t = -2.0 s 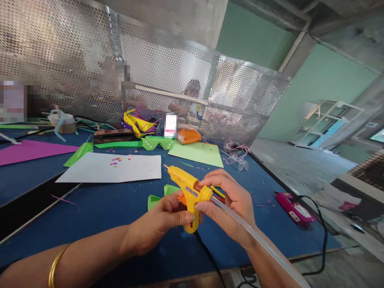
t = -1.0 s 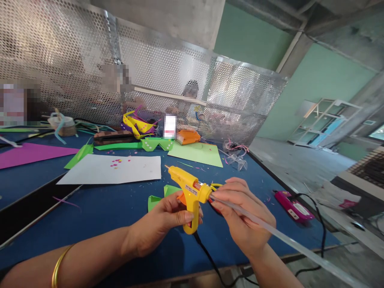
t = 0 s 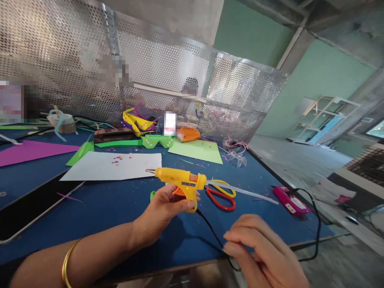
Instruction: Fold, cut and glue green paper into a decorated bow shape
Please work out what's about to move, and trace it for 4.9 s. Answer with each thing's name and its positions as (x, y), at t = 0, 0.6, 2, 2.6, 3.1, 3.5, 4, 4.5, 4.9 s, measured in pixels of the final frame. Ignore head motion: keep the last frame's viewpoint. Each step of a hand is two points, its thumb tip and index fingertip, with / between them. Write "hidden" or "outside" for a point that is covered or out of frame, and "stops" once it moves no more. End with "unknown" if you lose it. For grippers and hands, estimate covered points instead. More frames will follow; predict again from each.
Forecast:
yellow hot glue gun with glue stick: (183, 181) (186, 198) (192, 201) (193, 203) (192, 200) (193, 201) (192, 199) (191, 196) (193, 196)
left hand: (198, 202)/(194, 194) (201, 215)/(200, 202) (203, 227)/(204, 213) (204, 226)/(205, 214) (203, 223)/(205, 210) (204, 224)/(205, 211) (204, 219)/(203, 210) (202, 216)/(202, 205) (202, 216)/(203, 208)
right hand: (228, 235)/(225, 240) (203, 202)/(205, 198) (213, 210)/(205, 207) (210, 211)/(203, 209) (223, 214)/(222, 197) (234, 216)/(224, 211) (229, 214)/(221, 208) (213, 252)/(212, 245) (200, 204)/(189, 198)

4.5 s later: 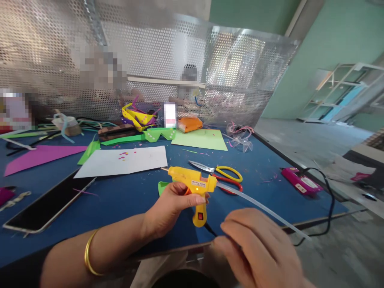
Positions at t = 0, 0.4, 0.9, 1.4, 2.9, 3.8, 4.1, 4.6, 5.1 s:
yellow hot glue gun with glue stick: (194, 182) (196, 182) (206, 155) (205, 157) (205, 162) (201, 165) stops
folded green paper bow: (163, 187) (163, 187) (173, 189) (175, 184) (174, 169) (176, 169) stops
left hand: (207, 199)/(207, 190) (206, 200)/(208, 192) (185, 179)/(186, 183) (179, 181)/(172, 178) (178, 159)/(175, 160) (179, 160)/(177, 160) stops
right hand: (219, 231)/(217, 225) (204, 189)/(193, 184) (204, 150)/(196, 154) (196, 167)/(196, 165) (196, 168)/(199, 171) (195, 172)/(204, 175) (192, 170)/(205, 174) stops

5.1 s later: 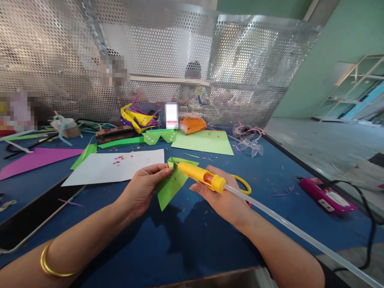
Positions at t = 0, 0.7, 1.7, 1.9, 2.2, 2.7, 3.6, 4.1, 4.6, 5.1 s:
yellow hot glue gun with glue stick: (202, 175) (203, 176) (201, 178) (201, 179) (204, 177) (221, 161) (228, 158) (223, 164) stops
folded green paper bow: (173, 182) (172, 182) (171, 183) (170, 184) (169, 183) (168, 183) (174, 186) (175, 194) (179, 199) (175, 190)
left hand: (178, 169)/(175, 171) (177, 168)/(175, 168) (175, 166)/(174, 170) (174, 166)/(173, 170) (174, 166)/(172, 171) (172, 169)/(168, 172) (175, 171)/(173, 177) (180, 178)/(179, 184) (181, 175)/(179, 183) (171, 169)/(171, 177)
right hand: (190, 182)/(206, 187) (190, 183)/(208, 186) (190, 184)/(208, 189) (190, 185)/(209, 189) (193, 185)/(206, 187) (213, 162)/(212, 167) (230, 156)/(226, 152) (178, 176)/(182, 168) (182, 181)/(184, 174) (177, 180)/(183, 170)

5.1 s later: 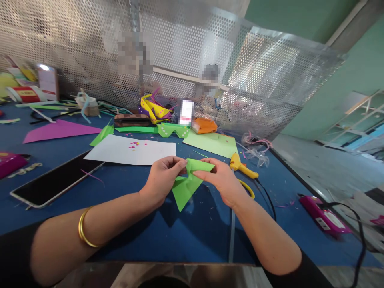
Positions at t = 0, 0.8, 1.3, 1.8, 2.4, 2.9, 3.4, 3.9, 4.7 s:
folded green paper bow: (190, 181) (197, 181) (198, 178) (200, 177) (198, 181) (198, 182) (200, 180) stops
left hand: (188, 161)/(186, 168) (193, 163)/(188, 173) (195, 167)/(188, 174) (193, 165)/(188, 172) (196, 167)/(189, 174) (197, 167)/(188, 175) (183, 154)/(181, 162) (186, 157)/(181, 160) (187, 158)/(183, 164)

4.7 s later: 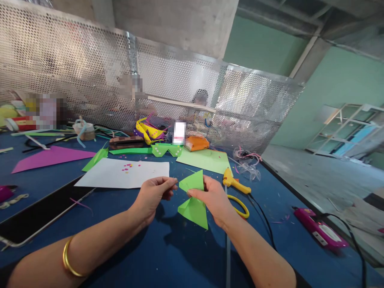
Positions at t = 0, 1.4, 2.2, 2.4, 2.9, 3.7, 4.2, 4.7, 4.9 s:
folded green paper bow: (194, 198) (195, 197) (195, 197) (195, 198) (195, 197) (192, 202) (193, 200) (191, 187) (191, 186)
left hand: (180, 179)/(176, 185) (179, 176)/(173, 188) (181, 179)/(180, 183) (180, 181)/(177, 185) (177, 175)/(169, 193) (180, 178)/(181, 198) (182, 179)/(181, 195) (171, 168)/(177, 185) (187, 185)/(184, 196)
right hand: (187, 191)/(188, 184) (188, 189)/(190, 182) (189, 190)/(190, 183) (189, 191)/(190, 184) (188, 192)/(190, 185) (185, 199)/(186, 190) (186, 198)/(187, 189) (190, 186)/(191, 183) (191, 185)/(193, 182)

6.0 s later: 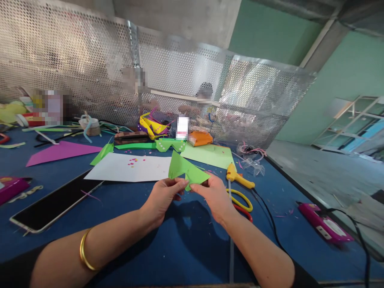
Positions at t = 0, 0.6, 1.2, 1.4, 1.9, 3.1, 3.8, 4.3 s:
yellow hot glue gun with glue stick: (234, 175) (234, 175) (234, 175) (234, 175) (233, 175) (218, 195) stops
left hand: (191, 180)/(187, 186) (191, 181)/(184, 194) (190, 178)/(184, 185) (188, 175)/(182, 182) (185, 174)/(180, 181) (185, 176)/(181, 179) (186, 177)/(182, 180) (184, 178)/(183, 181)
right hand: (189, 185)/(191, 179) (189, 181)/(192, 177) (192, 182)/(192, 177) (232, 173)/(228, 165) (245, 183)/(237, 175) (210, 202)/(210, 200) (208, 203)/(213, 201) (207, 202)/(215, 202)

